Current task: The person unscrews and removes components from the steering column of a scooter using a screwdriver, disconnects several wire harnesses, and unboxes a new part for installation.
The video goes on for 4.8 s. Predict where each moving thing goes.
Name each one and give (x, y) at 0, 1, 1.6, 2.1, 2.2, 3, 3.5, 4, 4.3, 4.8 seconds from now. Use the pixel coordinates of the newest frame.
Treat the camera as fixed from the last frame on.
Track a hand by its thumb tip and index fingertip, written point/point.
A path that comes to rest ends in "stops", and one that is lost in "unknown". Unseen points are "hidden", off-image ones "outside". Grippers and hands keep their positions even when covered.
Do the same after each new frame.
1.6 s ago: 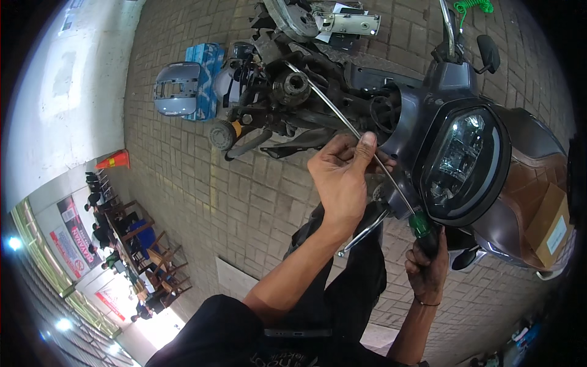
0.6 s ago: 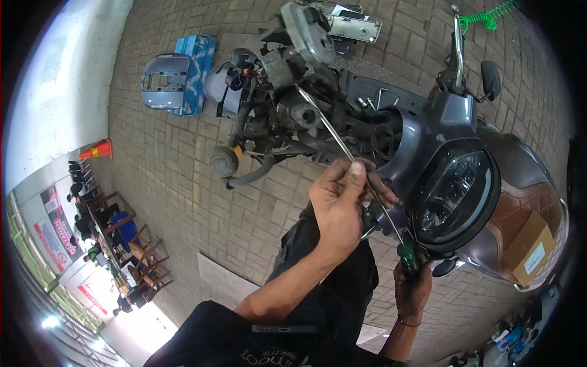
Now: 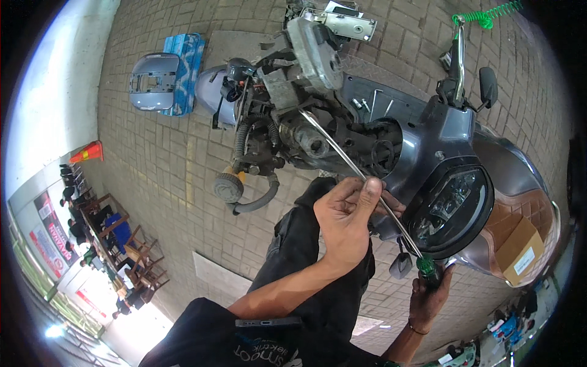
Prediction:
long screwdriver with green and black handle: (374, 191) (362, 194) (359, 187) (358, 188) (358, 189) (358, 191) (359, 191) (379, 213) (396, 209) (506, 230)
grey metal ignition lock assembly: (306, 62) (306, 62) (306, 62) (306, 62) (306, 62) (305, 61) (308, 62) (320, 68) (298, 59) (303, 58)
left hand: (375, 182)/(383, 188) (357, 171)/(368, 177) (351, 167)/(366, 171) (348, 168)/(361, 169) (335, 183)/(337, 177) (284, 7)/(308, 31) (288, 8)/(308, 34) (285, 110)/(318, 39) (265, 129)/(297, 38) (282, 128)/(280, 37)
right hand: (455, 267)/(433, 261) (431, 279)/(422, 262) (434, 283)/(425, 266) (426, 281)/(422, 264) (428, 280)/(425, 262) (436, 277)/(424, 261) (433, 274)/(421, 261) (449, 295)/(440, 279) (455, 305)/(455, 282) (473, 268)/(475, 265)

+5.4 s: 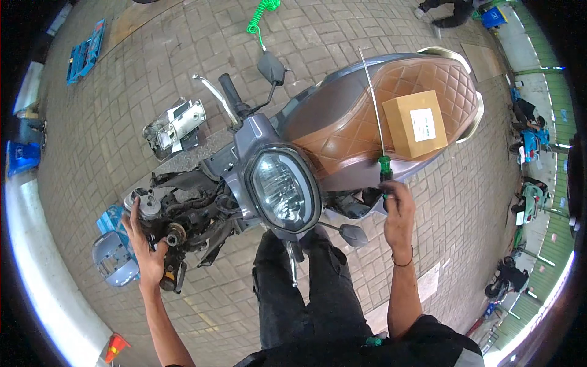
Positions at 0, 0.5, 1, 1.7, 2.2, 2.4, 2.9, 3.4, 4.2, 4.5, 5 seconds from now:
grey metal ignition lock assembly: (145, 207) (147, 207) (142, 206) (143, 204) (149, 202) (148, 209) (153, 197) (150, 203) (153, 197) stops
left hand: (160, 246)/(137, 202) (164, 241)/(139, 196) (167, 245)/(137, 197) (148, 218)/(125, 197) (154, 220)/(130, 198) (155, 221)/(132, 199) (160, 211)/(137, 188) stops
right hand: (390, 195)/(389, 185) (312, 280)/(306, 277) (247, 217)/(249, 215) (197, 239)/(199, 240) (174, 220)/(176, 222) (175, 219)/(175, 221) (192, 198)/(202, 194) (189, 198)/(202, 191) (201, 188)/(204, 186) (195, 198)/(195, 195) (195, 196)/(199, 197)

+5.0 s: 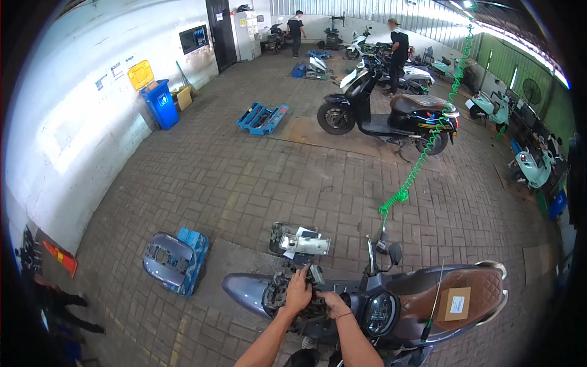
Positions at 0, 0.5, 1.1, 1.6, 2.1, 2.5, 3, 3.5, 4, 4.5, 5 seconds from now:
grey metal ignition lock assembly: (315, 275) (313, 275) (315, 275) (314, 275) (312, 276) (314, 275) (314, 279) (314, 274) (304, 272) (301, 264) (293, 247)
left hand: (308, 284)/(307, 265) (307, 285)/(307, 265) (309, 285)/(309, 264) (308, 285)/(307, 265) (307, 285)/(306, 266) (308, 284)/(308, 264) (307, 288)/(306, 269) (306, 283)/(307, 265) (308, 279)/(300, 263) (306, 268)/(305, 261) (299, 245)/(300, 247)
right hand: (314, 293)/(312, 295) (314, 293)/(311, 294) (315, 291)/(313, 294) (313, 293)/(310, 295) (312, 293)/(310, 296) (315, 293)/(312, 293) (314, 297)/(312, 299) (332, 293)/(329, 300) (312, 331)/(308, 333) (313, 331)/(315, 332) (313, 346)/(313, 345)

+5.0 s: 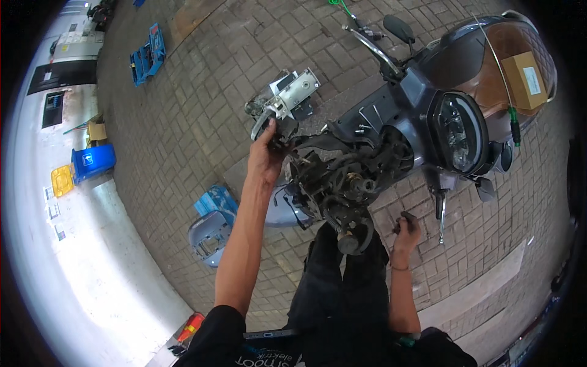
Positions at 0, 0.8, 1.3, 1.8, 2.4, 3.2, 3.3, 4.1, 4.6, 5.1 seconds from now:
grey metal ignition lock assembly: (268, 128) (276, 148) (277, 139) (289, 122) (311, 121) (297, 124) (300, 129) (280, 136) (280, 137) (238, 132)
small black plastic part: (406, 220) (294, 170) (291, 161) (300, 147) (311, 147) (299, 148) (300, 151) (287, 148) (285, 163) (248, 156)
left hand: (271, 120)/(277, 119) (256, 148)/(280, 141) (288, 151)/(288, 131) (301, 133)/(298, 121) (316, 132)/(315, 116) (310, 115)/(299, 112) (312, 116)/(301, 114) (298, 125)/(294, 133) (288, 123)/(286, 129) (238, 127)/(239, 126)
right hand: (399, 215)/(398, 212) (279, 166)/(301, 166) (272, 167)/(299, 174) (283, 147)/(299, 159) (301, 140)/(310, 148) (294, 147)/(304, 144) (294, 147)/(303, 140) (280, 146)/(289, 143) (281, 161)/(287, 153) (247, 159)/(252, 135)

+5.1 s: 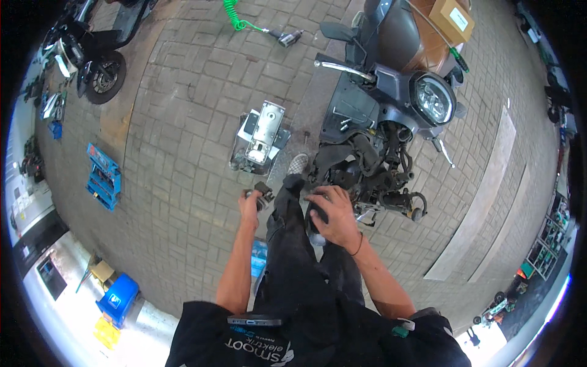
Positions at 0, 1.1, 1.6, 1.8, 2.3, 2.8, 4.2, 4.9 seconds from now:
grey metal ignition lock assembly: (260, 195) (247, 243) (289, 181) hidden hidden hidden hidden hidden
small black plastic part: (317, 212) (366, 100) (304, 118) (315, 217) (359, 226) (342, 219) (329, 193) (335, 202)
black wire harness with connector: hidden hidden hidden (341, 181) (333, 192) (334, 188) (315, 172) (320, 190)
left hand: (260, 192)/(256, 190) (254, 239)/(252, 240) (299, 181)/(295, 173) (344, 179)/(342, 171) (329, 188)/(334, 180) (344, 187)/(335, 176) (307, 162)/(304, 158) (315, 194)/(317, 185)
right hand: (316, 214)/(309, 196) (352, 93)/(371, 98) (295, 119)/(304, 111) (313, 212)/(315, 201) (357, 225)/(363, 217) (339, 223)/(346, 210) (325, 193)/(330, 187) (329, 201)/(331, 194)

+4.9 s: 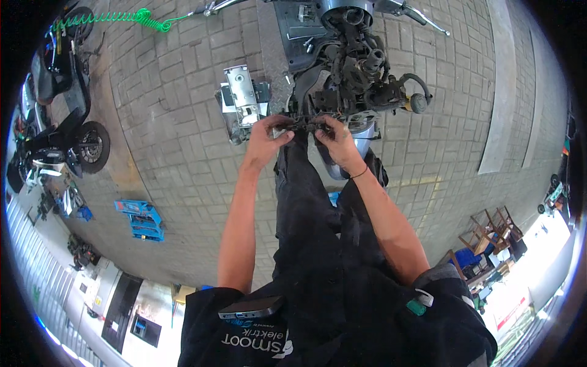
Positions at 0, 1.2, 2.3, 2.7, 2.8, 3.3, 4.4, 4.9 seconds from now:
small black plastic part: (324, 130) (320, 137) (321, 142) (321, 140) (322, 140) (328, 137) stops
black wire harness with connector: (299, 125) (304, 136) (305, 145) (305, 145) (305, 143) (306, 140) (313, 144) (312, 138)
left hand: (293, 133)/(292, 122) (305, 141)/(305, 134) (306, 143)/(304, 152) (306, 144)/(305, 155) (303, 142)/(304, 155) (300, 141)/(300, 155) (311, 146)/(307, 160) (314, 138)/(319, 137)
right hand: (315, 132)/(316, 123) (317, 141)/(317, 126) (317, 147)/(313, 133) (319, 146)/(313, 134) (320, 146)/(314, 132) (321, 143)/(317, 126) (318, 148)/(319, 135) (319, 148)/(322, 133)

